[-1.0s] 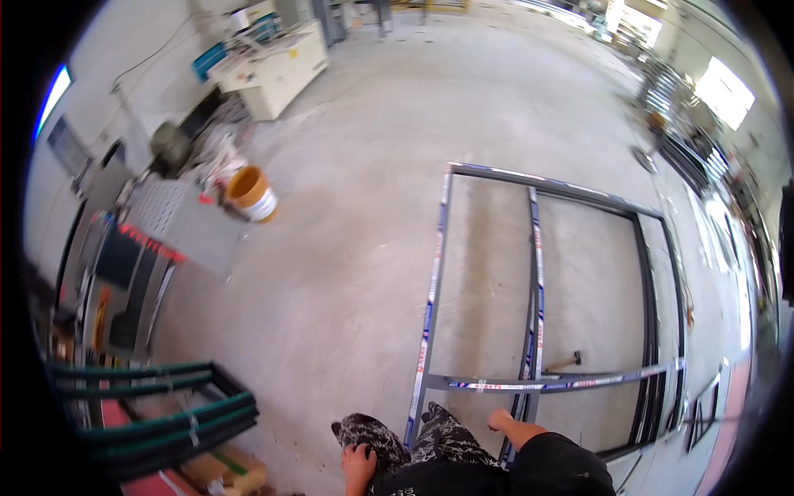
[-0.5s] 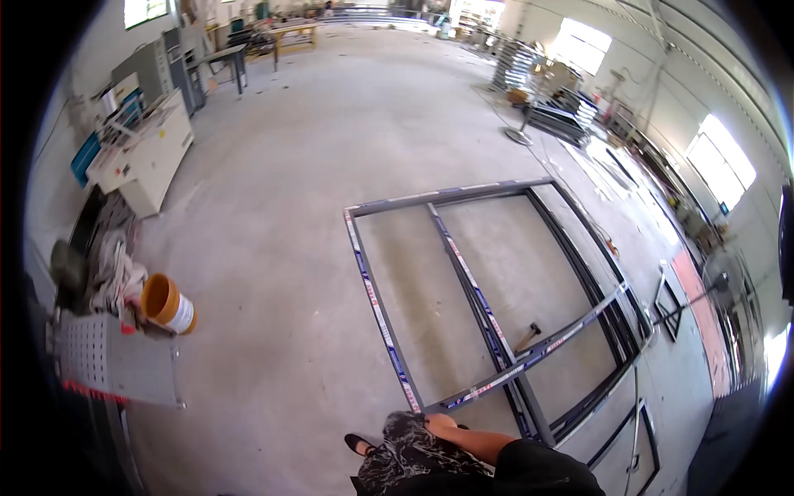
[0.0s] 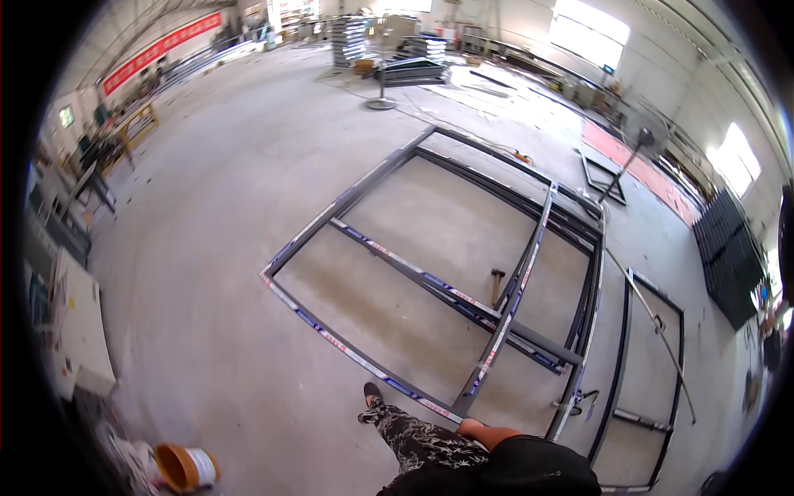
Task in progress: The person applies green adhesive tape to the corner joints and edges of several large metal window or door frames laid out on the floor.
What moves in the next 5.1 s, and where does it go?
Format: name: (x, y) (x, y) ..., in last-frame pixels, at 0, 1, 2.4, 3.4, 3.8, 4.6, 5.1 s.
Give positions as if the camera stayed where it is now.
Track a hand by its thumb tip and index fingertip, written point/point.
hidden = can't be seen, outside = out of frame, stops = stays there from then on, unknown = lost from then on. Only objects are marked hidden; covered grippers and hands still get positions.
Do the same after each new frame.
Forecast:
large dark gray metal window frame with printed protective film: (520, 283) (520, 283) (520, 283) (530, 298) (537, 287) (547, 274) (556, 278)
left hand: outside (246, 351)/(247, 354) (317, 444)/(312, 421) (358, 348)/(349, 348) (361, 341)/(350, 344) (366, 364)/(357, 367) (387, 403)/(376, 407)
right hand: (456, 433)/(461, 432) (366, 418)/(370, 423) (409, 394)/(416, 395) (420, 383)/(420, 393) (427, 380)/(430, 393) (463, 401)/(466, 415) (491, 429)/(496, 442)

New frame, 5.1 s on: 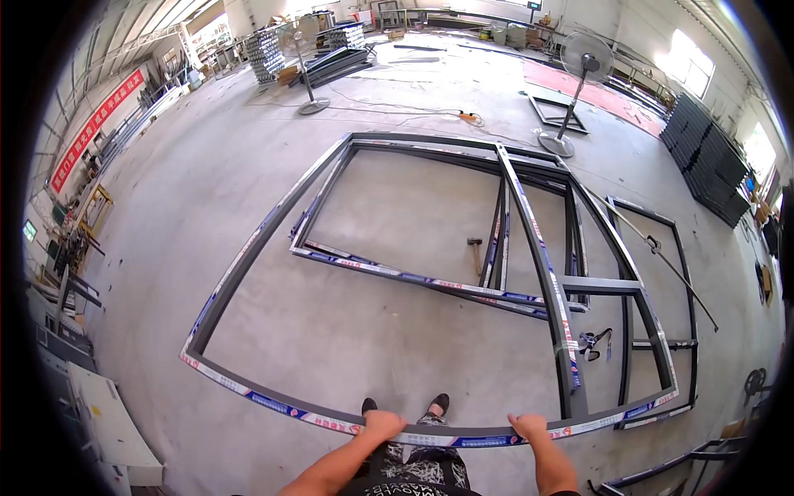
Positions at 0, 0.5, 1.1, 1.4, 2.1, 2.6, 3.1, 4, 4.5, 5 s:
large dark gray metal window frame with printed protective film: (536, 242) (512, 274) (522, 329) (514, 359) (479, 452) outside outside outside outside outside
left hand: (402, 421)/(392, 426) (321, 413)/(315, 416) (327, 463)/(319, 463) (315, 487)/(312, 486) outside outside outside unknown
right hand: (511, 416)/(520, 425) (429, 445)/(437, 453) (434, 492)/(443, 495) outside outside outside outside unknown

